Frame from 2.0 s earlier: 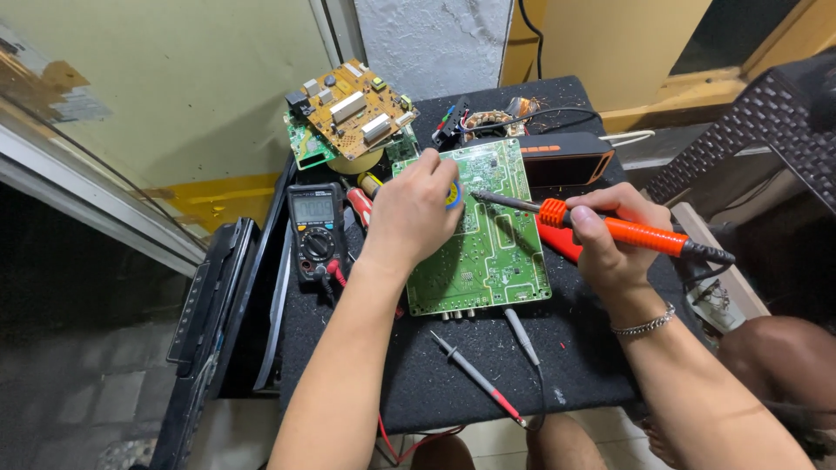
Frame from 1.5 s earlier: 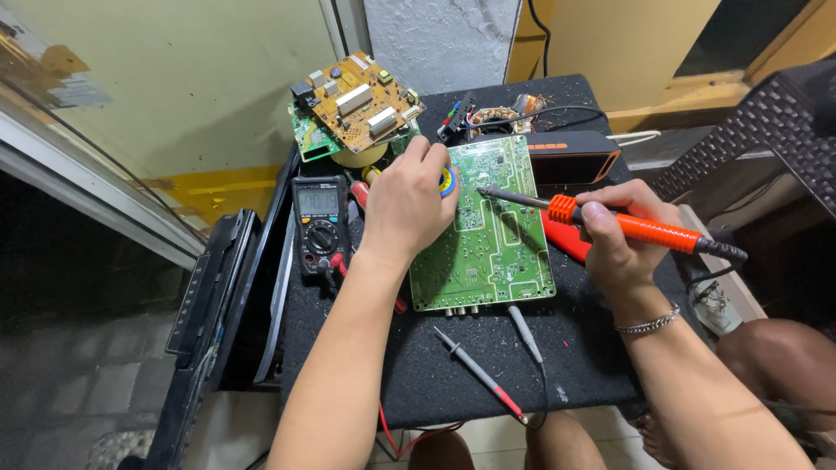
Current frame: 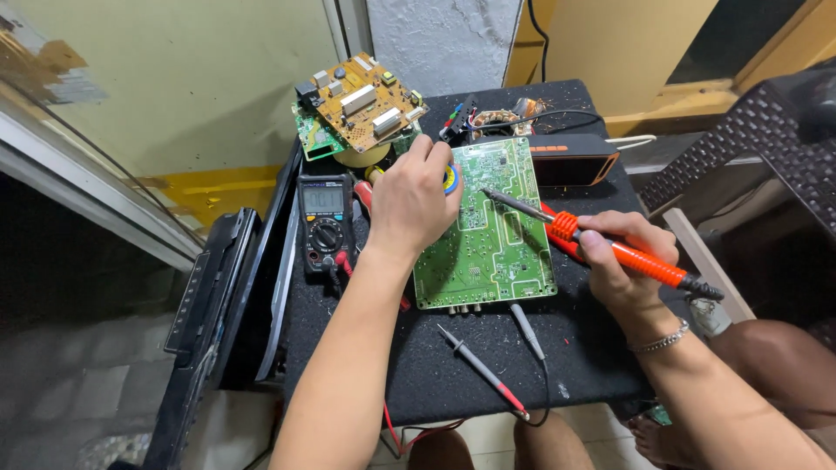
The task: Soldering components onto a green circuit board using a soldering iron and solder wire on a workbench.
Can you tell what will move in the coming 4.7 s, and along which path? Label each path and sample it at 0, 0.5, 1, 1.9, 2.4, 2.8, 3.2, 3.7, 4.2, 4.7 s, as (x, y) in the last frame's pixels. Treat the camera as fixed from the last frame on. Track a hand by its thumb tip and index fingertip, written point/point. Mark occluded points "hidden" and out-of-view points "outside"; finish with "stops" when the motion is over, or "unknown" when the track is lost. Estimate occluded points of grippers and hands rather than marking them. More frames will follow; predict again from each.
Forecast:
orange soldering iron: (581, 234) (571, 243) (568, 243) (568, 246) stops
left hand: (453, 172)/(445, 169) (452, 170)/(445, 168) (452, 170)/(445, 167) (453, 170)/(445, 167) (453, 170)/(446, 168) (453, 171)/(446, 168) (454, 171)/(447, 169) (454, 181)/(444, 167) (448, 174)/(441, 171) (454, 190)/(447, 184)
right hand: (587, 229)/(584, 220) (571, 246)/(566, 233) (566, 245)/(562, 232) (566, 246)/(562, 235) (560, 247)/(554, 236) stops

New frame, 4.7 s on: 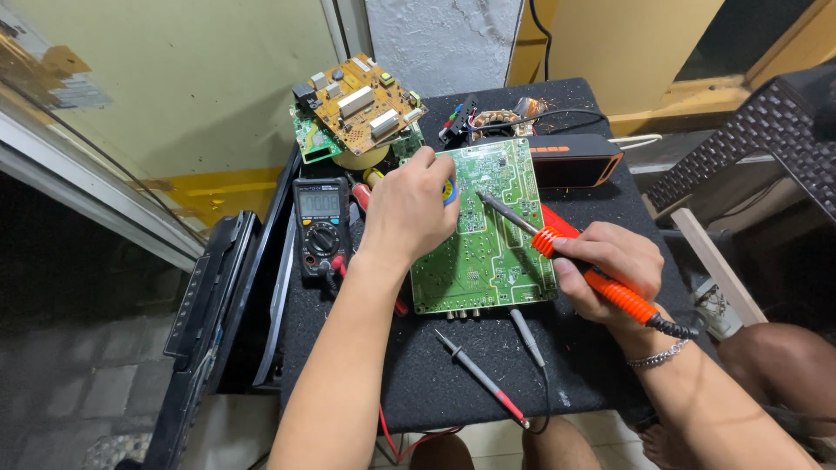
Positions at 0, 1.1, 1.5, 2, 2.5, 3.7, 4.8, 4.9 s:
right hand: (558, 257)/(553, 244) (556, 259)/(549, 246) (556, 259)/(549, 247) (553, 260)/(548, 248) (553, 261)/(548, 248) (548, 262)/(546, 251) (547, 270)/(542, 261) (546, 270)/(541, 261)

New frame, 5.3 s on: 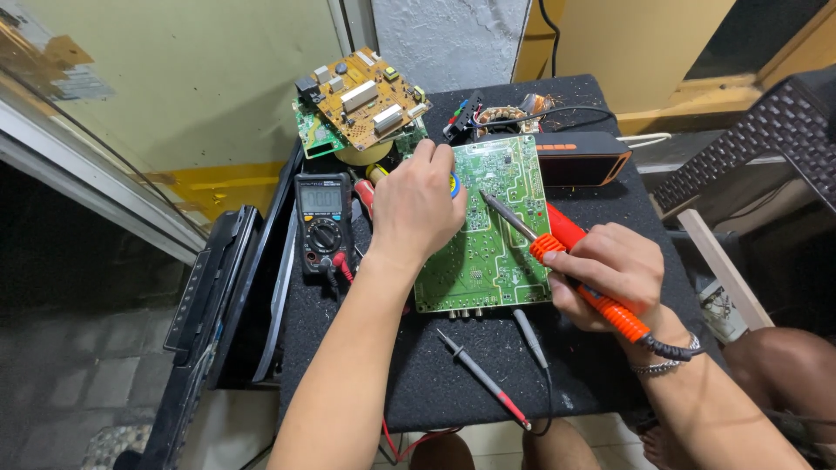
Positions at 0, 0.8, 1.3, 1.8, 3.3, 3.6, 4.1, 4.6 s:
blue solder wire spool: (455, 185) (453, 185) (466, 194) (474, 197) (437, 170) (437, 170) (428, 168) (423, 170)
left hand: (453, 188)/(446, 177) (451, 188)/(445, 178) (461, 194)/(461, 184) (463, 195)/(466, 178) (433, 169)/(429, 162) (434, 171)/(428, 163) (428, 164)/(423, 163) (413, 165)/(416, 158)
right hand: (549, 271)/(547, 266) (548, 275)/(544, 267) (552, 273)/(547, 265) (551, 271)/(547, 263) (538, 281)/(537, 271) (538, 286)/(538, 274) (538, 285)/(537, 275) (546, 280)/(540, 268)

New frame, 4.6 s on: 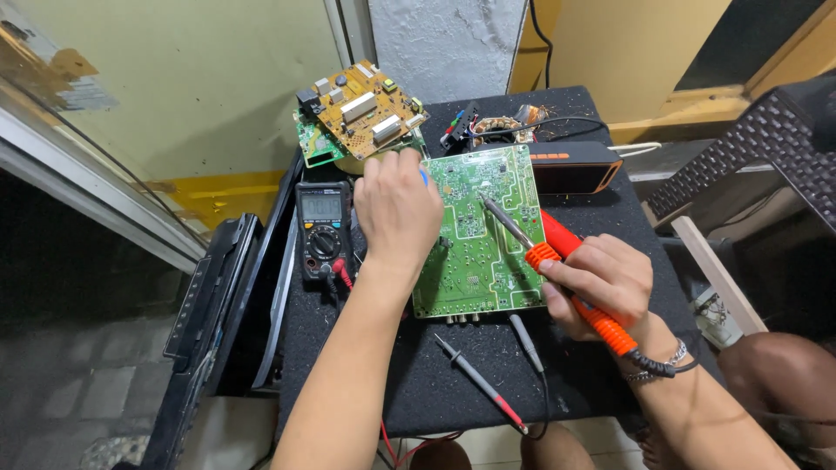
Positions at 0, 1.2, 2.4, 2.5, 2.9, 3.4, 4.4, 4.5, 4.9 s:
orange soldering iron: (558, 274) (620, 207) (570, 266) (570, 267) (558, 276) (558, 276) (556, 275) (557, 274) (560, 268)
blue solder wire spool: (425, 178) (402, 217) stops
left hand: (415, 173)/(417, 166) (415, 169)/(400, 191) (405, 168)/(407, 179) (404, 169)/(406, 180) (401, 171)/(404, 182) stops
right hand: (545, 283)/(540, 271) (652, 205)/(622, 195) (573, 281)/(565, 256) (570, 283)/(564, 259) (556, 294)/(550, 271) (555, 296)/(549, 274) (552, 294)/(542, 268) (551, 293)/(543, 268) (559, 287)/(548, 260)

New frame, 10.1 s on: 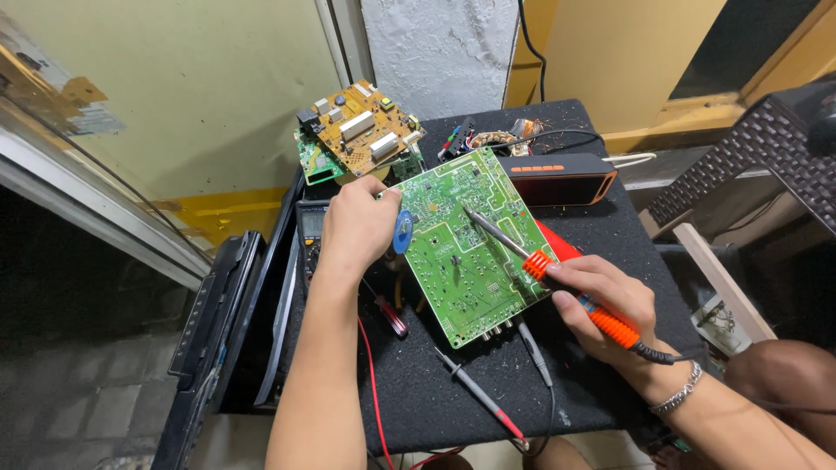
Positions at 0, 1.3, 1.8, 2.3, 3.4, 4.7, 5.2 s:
orange soldering iron: (555, 278) (556, 277) (562, 276) (565, 274) (599, 255) (504, 161) (512, 151)
blue solder wire spool: (402, 232) (402, 232) (403, 231) (402, 232) (403, 239) (456, 216) (459, 224)
large green circuit board: (472, 244) (472, 244) (473, 244) (471, 244) (473, 248) (479, 260) (475, 253)
left hand: (392, 192)/(395, 201) (392, 192)/(393, 201) (392, 193)/(393, 201) (391, 192)/(392, 201) (387, 200)/(387, 205) (474, 188)/(474, 187) (480, 206)/(480, 193)
right hand: (556, 292)/(545, 269) (557, 291)/(547, 265) (564, 289)/(554, 265) (569, 288)/(558, 264) (612, 264)/(603, 242) (483, 178)/(484, 151) (505, 170)/(495, 150)

